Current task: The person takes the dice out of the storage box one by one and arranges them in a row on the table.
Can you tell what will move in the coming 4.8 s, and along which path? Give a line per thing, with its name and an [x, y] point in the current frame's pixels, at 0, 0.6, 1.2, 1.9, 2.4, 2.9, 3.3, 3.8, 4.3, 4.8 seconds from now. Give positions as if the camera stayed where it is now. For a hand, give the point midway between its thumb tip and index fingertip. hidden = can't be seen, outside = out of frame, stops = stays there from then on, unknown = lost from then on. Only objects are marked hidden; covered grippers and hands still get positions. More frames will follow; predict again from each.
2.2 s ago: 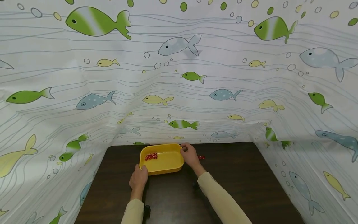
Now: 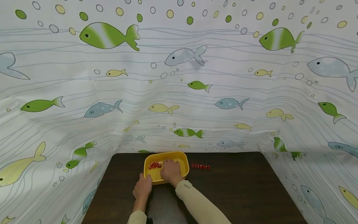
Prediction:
red die: hidden hidden hidden [176, 162] [179, 160] [191, 157] [206, 158] [215, 163] [214, 166] [212, 166]
right hand: [160, 169] [162, 169] [165, 168] [170, 165] [175, 160] [188, 158] [203, 160] [212, 165] stops

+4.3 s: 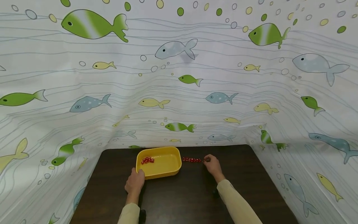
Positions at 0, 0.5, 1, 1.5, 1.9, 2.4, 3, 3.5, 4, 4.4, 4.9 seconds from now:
right hand: [202, 162] [201, 160] [200, 160] [203, 159] [192, 153] [163, 156] [147, 165] [144, 168] [146, 169] [146, 169] [148, 171]

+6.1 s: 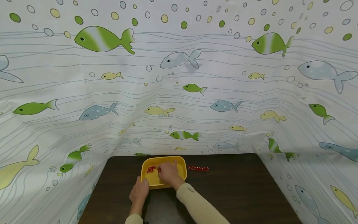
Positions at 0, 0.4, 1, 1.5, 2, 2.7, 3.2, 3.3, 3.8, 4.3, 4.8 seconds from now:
red die: [159, 169] [161, 166] [170, 162] [183, 158] [195, 158] [213, 159] [213, 165] [213, 166] [212, 167] stops
right hand: [154, 174] [156, 170] [165, 165] [178, 161] [191, 160] [208, 161] [209, 167] [209, 167] [208, 167] [208, 168] [203, 164]

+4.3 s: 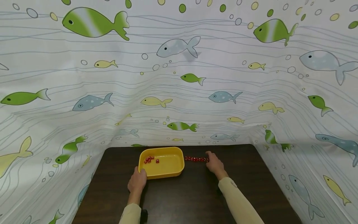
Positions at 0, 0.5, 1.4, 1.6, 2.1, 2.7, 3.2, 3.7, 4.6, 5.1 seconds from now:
red die: hidden hidden hidden hidden hidden hidden [150, 168] [152, 168] [155, 166] [162, 160]
right hand: [205, 159] [201, 156] [160, 161] [151, 165] [142, 167] [141, 169] [143, 170] [145, 173] [149, 171] [155, 164]

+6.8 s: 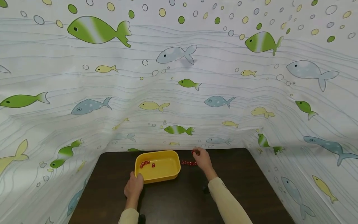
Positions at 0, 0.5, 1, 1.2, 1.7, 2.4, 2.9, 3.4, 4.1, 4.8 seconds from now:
red die: [196, 151] [207, 153] [210, 160] [209, 162] [207, 162] stops
right hand: [191, 153] [203, 155] [206, 163] [205, 165] [204, 164] [205, 165] [206, 159] [192, 155] [159, 162] [143, 169]

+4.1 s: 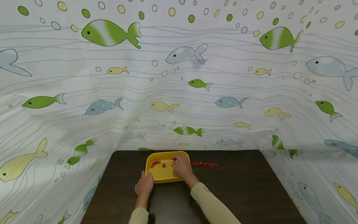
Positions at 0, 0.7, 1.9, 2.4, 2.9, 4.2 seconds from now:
red die: hidden hidden hidden [159, 166] [158, 166] [170, 158]
right hand: [169, 162] [154, 168] [152, 171] [155, 171] [155, 172] [164, 161]

